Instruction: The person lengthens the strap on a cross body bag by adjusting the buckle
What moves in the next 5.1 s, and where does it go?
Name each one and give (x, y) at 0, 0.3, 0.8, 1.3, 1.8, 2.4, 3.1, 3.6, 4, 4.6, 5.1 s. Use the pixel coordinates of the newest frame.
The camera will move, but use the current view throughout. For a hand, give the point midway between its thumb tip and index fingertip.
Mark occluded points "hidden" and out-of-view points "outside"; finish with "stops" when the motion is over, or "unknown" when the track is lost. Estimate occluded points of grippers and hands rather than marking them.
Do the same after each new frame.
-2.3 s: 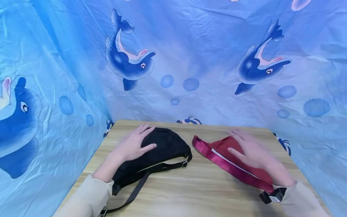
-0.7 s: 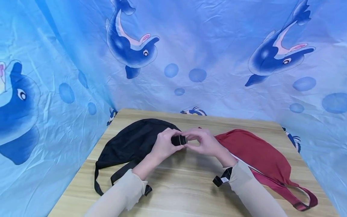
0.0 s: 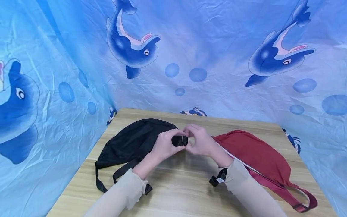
left hand: (182, 141) (178, 141) (178, 141) (180, 141) (180, 141) (179, 141) (176, 140) stops
right hand: (185, 139) (180, 141) (183, 141) (183, 138) (184, 133) (184, 132) (176, 146) (175, 143) (176, 142) (172, 142) (177, 139)

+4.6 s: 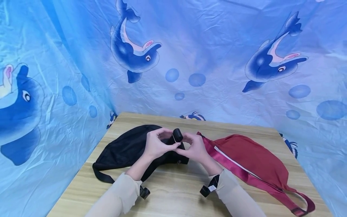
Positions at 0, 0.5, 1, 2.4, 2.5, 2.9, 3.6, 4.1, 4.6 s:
right hand: (172, 145) (177, 142) (177, 140) (172, 147) (172, 147) (169, 145) (171, 143) (172, 145) (175, 141)

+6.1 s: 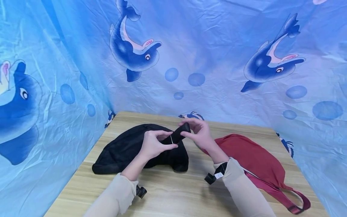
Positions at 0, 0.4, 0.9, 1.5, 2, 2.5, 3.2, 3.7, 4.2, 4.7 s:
left hand: (173, 140) (172, 136) (169, 134) (171, 135) (170, 136) (173, 140) (170, 138) (167, 133) stops
right hand: (177, 129) (166, 143) (169, 141) (170, 143) (174, 138) (174, 139) (175, 127) (168, 144) stops

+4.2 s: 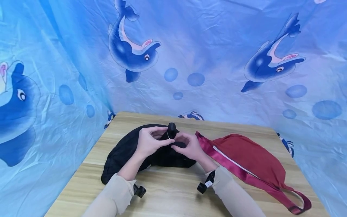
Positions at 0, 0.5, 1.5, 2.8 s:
black cross body bag: (143, 149) (143, 148) (144, 151) (150, 152)
left hand: (167, 135) (167, 135) (168, 137) (159, 132)
right hand: (169, 144) (170, 145) (169, 129) (167, 146)

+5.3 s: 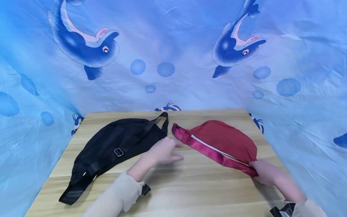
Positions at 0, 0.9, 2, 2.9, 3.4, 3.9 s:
red cross body bag: hidden (207, 143) (200, 138) (199, 137) stops

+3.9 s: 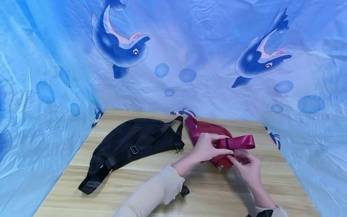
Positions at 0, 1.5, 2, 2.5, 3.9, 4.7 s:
red cross body bag: (216, 143) (219, 152) (219, 152) (219, 152) (220, 154) (221, 155)
left hand: (230, 146) (226, 146) (226, 147) (225, 146) (226, 144) (224, 138)
right hand: (230, 157) (229, 148) (236, 147) (237, 138) (223, 150) (226, 161)

